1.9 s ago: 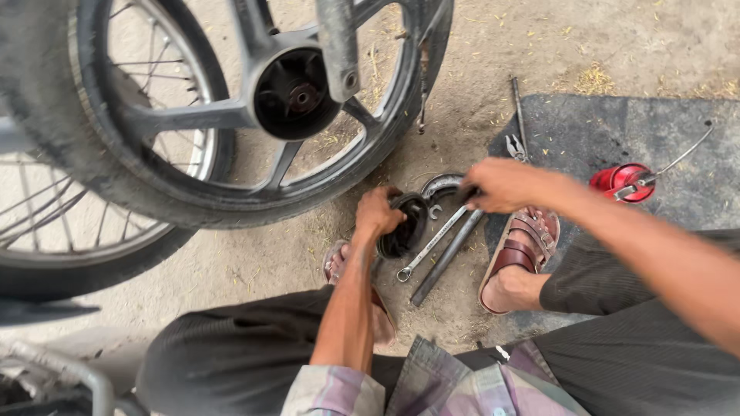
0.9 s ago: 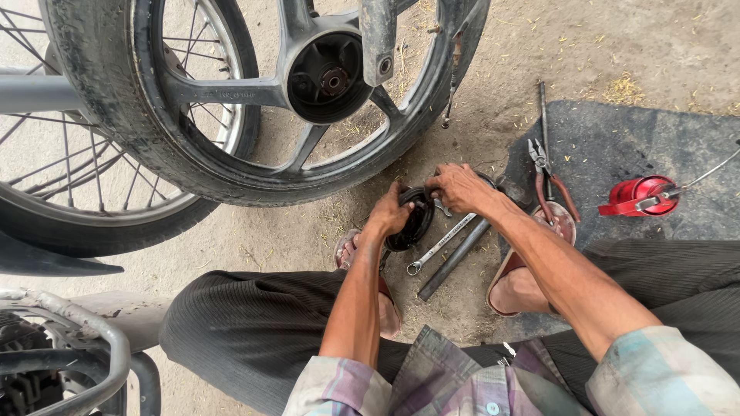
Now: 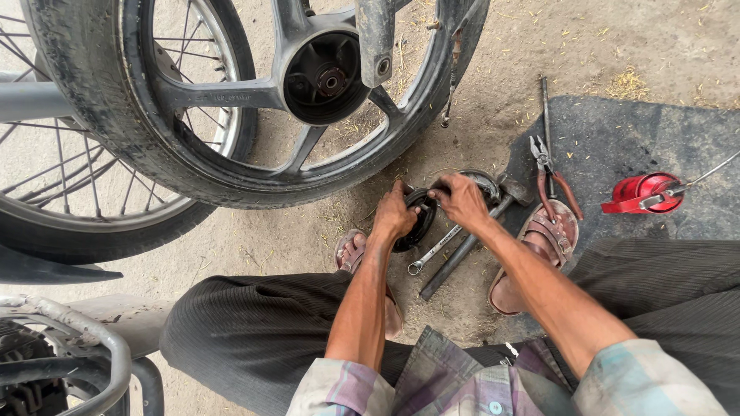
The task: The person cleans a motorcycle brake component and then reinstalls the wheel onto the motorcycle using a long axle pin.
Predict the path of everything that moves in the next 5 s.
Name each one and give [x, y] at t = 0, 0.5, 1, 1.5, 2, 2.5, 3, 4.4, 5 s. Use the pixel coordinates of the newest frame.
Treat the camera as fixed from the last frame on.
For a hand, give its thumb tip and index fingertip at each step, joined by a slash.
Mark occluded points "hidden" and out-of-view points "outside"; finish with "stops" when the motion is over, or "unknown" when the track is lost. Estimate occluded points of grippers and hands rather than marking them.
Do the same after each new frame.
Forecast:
round drum brake backing plate: [415, 220] [417, 216] [416, 220] [414, 222] [416, 222] [421, 210] [422, 209] [427, 210] [429, 209]
small dark cleaning scrap: [436, 190] [438, 216] [439, 215] [434, 215] [439, 217] [432, 220] [440, 199] [446, 216] [449, 204]
left hand: [418, 211]/[408, 194] [418, 210]/[408, 191] [419, 213]/[413, 192] [423, 212]/[411, 194] [423, 214]/[407, 193] [419, 216]/[411, 194] [422, 217]/[410, 192] [432, 218]/[420, 195] [436, 218]/[426, 192]
right hand: [430, 195]/[437, 193] [436, 220]/[435, 212] [437, 217]/[438, 217] [433, 219]/[434, 213] [436, 217]/[434, 214] [429, 225]/[434, 223] [434, 206]/[435, 200] [441, 215]/[439, 207] [443, 208]/[444, 204]

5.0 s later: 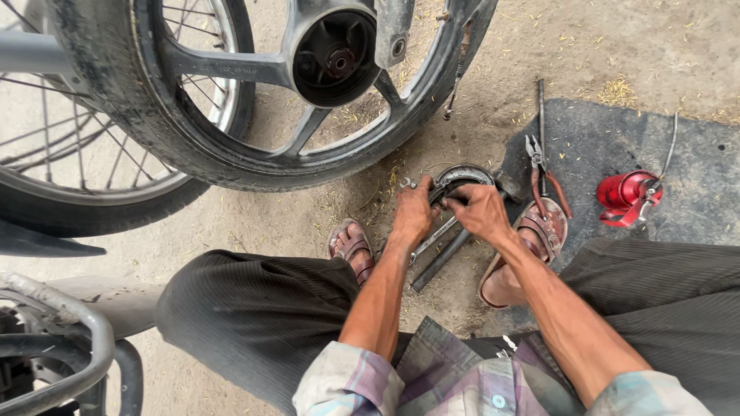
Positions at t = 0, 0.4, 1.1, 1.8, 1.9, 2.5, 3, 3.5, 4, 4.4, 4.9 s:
left hand: [440, 212]/[432, 185] [439, 210]/[429, 184] [440, 209]/[438, 187] [441, 210]/[431, 186] [442, 210]/[431, 186] [440, 210]/[422, 187] stops

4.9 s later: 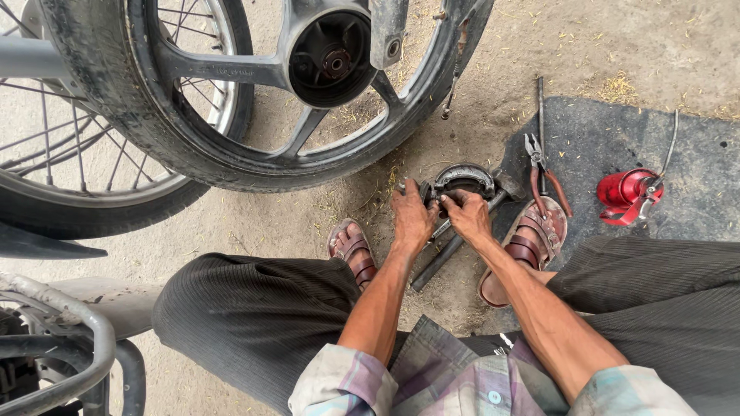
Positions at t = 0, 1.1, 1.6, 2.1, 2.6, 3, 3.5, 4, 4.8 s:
round drum brake backing plate: [427, 199] [433, 197] [433, 196] [426, 195] [414, 191] [420, 192] [423, 192] [423, 192] [430, 195]
red-handled pliers: [536, 163] [536, 163] [536, 163] [536, 163] [539, 160] [593, 100] [450, 229] [462, 213] [449, 207]
small dark cleaning scrap: [450, 198] [449, 189] [456, 175] hidden hidden hidden hidden hidden hidden
left hand: [436, 204]/[415, 185] [432, 211]/[420, 188] [437, 206]/[410, 178] [431, 197]/[410, 179] [420, 194]/[400, 182] [427, 198]/[407, 181] [427, 195]/[402, 176] [428, 197]/[405, 180] [428, 203]/[414, 181]
right hand: [445, 197]/[444, 198] [443, 196]/[446, 187] [450, 191]/[449, 179] [567, 146]/[578, 145] [539, 174]/[558, 175] [571, 102]/[576, 102] [453, 236]/[451, 237] [464, 229]/[480, 224] [452, 214]/[473, 224]

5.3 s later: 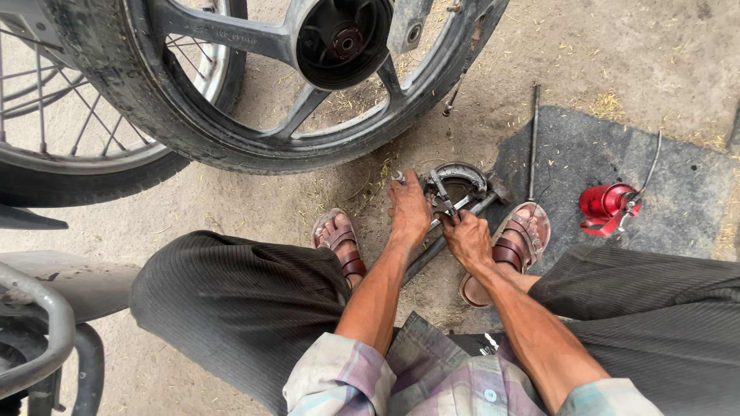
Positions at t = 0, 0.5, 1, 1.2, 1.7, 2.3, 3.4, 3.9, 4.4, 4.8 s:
round drum brake backing plate: [424, 191] [421, 190] [426, 188] [427, 187] [422, 188] [425, 188] [416, 198] [461, 143] [399, 163] [374, 157]
red-handled pliers: [446, 203] [441, 199] [452, 205] [451, 207] [450, 210] [449, 207] [456, 187] [543, 145] [532, 186] [470, 216]
left hand: [424, 199]/[409, 175] [424, 193]/[406, 171] [420, 188]/[401, 165] [411, 170]/[392, 174] [425, 194]/[406, 173] [424, 197]/[407, 174] [417, 206]/[398, 164] [389, 119]/[430, 135] [324, 138]/[410, 123] [334, 110]/[378, 127]
right hand: [445, 214]/[454, 224] [439, 213]/[452, 227] [451, 222]/[462, 232] [449, 225]/[465, 232] [453, 227]/[464, 231] [445, 223]/[451, 231] [429, 191]/[438, 196] [476, 166]/[502, 147] [526, 212]/[547, 203] [486, 234]/[474, 245]

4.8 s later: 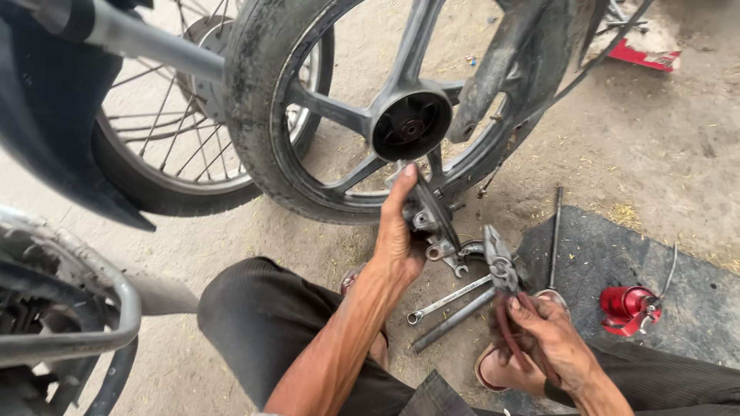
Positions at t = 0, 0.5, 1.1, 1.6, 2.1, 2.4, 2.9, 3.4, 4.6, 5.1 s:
round drum brake backing plate: [430, 215] [434, 213] [438, 210] [441, 212] [430, 206] [431, 207] [439, 205] [437, 205] [426, 200] [419, 205]
red-handled pliers: [504, 277] [490, 262] [493, 259] [490, 263] [487, 268] [484, 266] [485, 262] [483, 263] [488, 284] [481, 272]
left hand: [410, 175]/[434, 193] [417, 183]/[417, 183] [437, 190]/[410, 182] [461, 205]/[406, 183] [442, 190]/[395, 181] [448, 193]/[389, 181] [461, 200]/[399, 168] [461, 200]/[399, 163] [458, 215]/[398, 145] [389, 174]/[418, 174]
right hand: [513, 301]/[501, 310] [486, 300]/[482, 285] [485, 295]/[481, 295] [486, 295]/[487, 301] [491, 303]/[471, 300] [489, 301]/[469, 302] [491, 293]/[471, 291] [491, 295]/[466, 294] [484, 321]/[483, 318] [481, 312]/[484, 281]

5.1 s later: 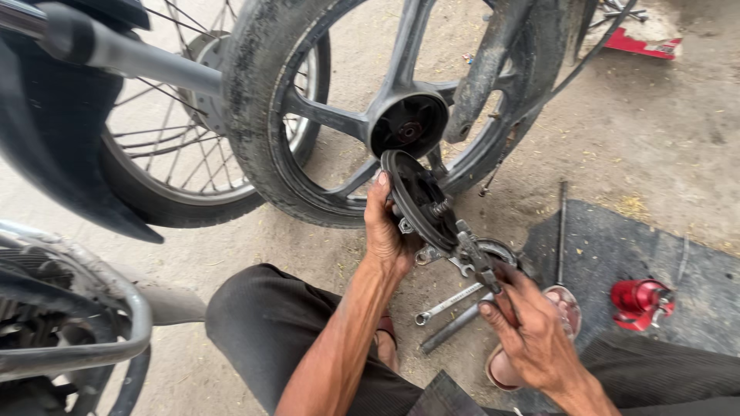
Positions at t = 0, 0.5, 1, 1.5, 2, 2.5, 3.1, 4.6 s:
round drum brake backing plate: [419, 203] [436, 208] [450, 220] [457, 229] [455, 224] [458, 225] [463, 237] [425, 216]
red-handled pliers: [482, 268] [509, 236] [498, 234] [504, 234] [514, 239] [514, 239] [517, 232] [420, 301]
left hand: [387, 174]/[417, 173] [384, 162]/[433, 168] [397, 169]/[451, 178] [412, 175]/[462, 189] [419, 171]/[457, 182] [422, 168]/[452, 178] [432, 178]/[473, 197] [380, 205]/[427, 199]
right hand: [484, 308]/[486, 277] [521, 271]/[532, 242] [518, 265]/[522, 234] [538, 255]/[531, 211] [551, 268]/[549, 223] [554, 272]/[548, 224] [579, 243]/[556, 205] [456, 366]/[414, 347]

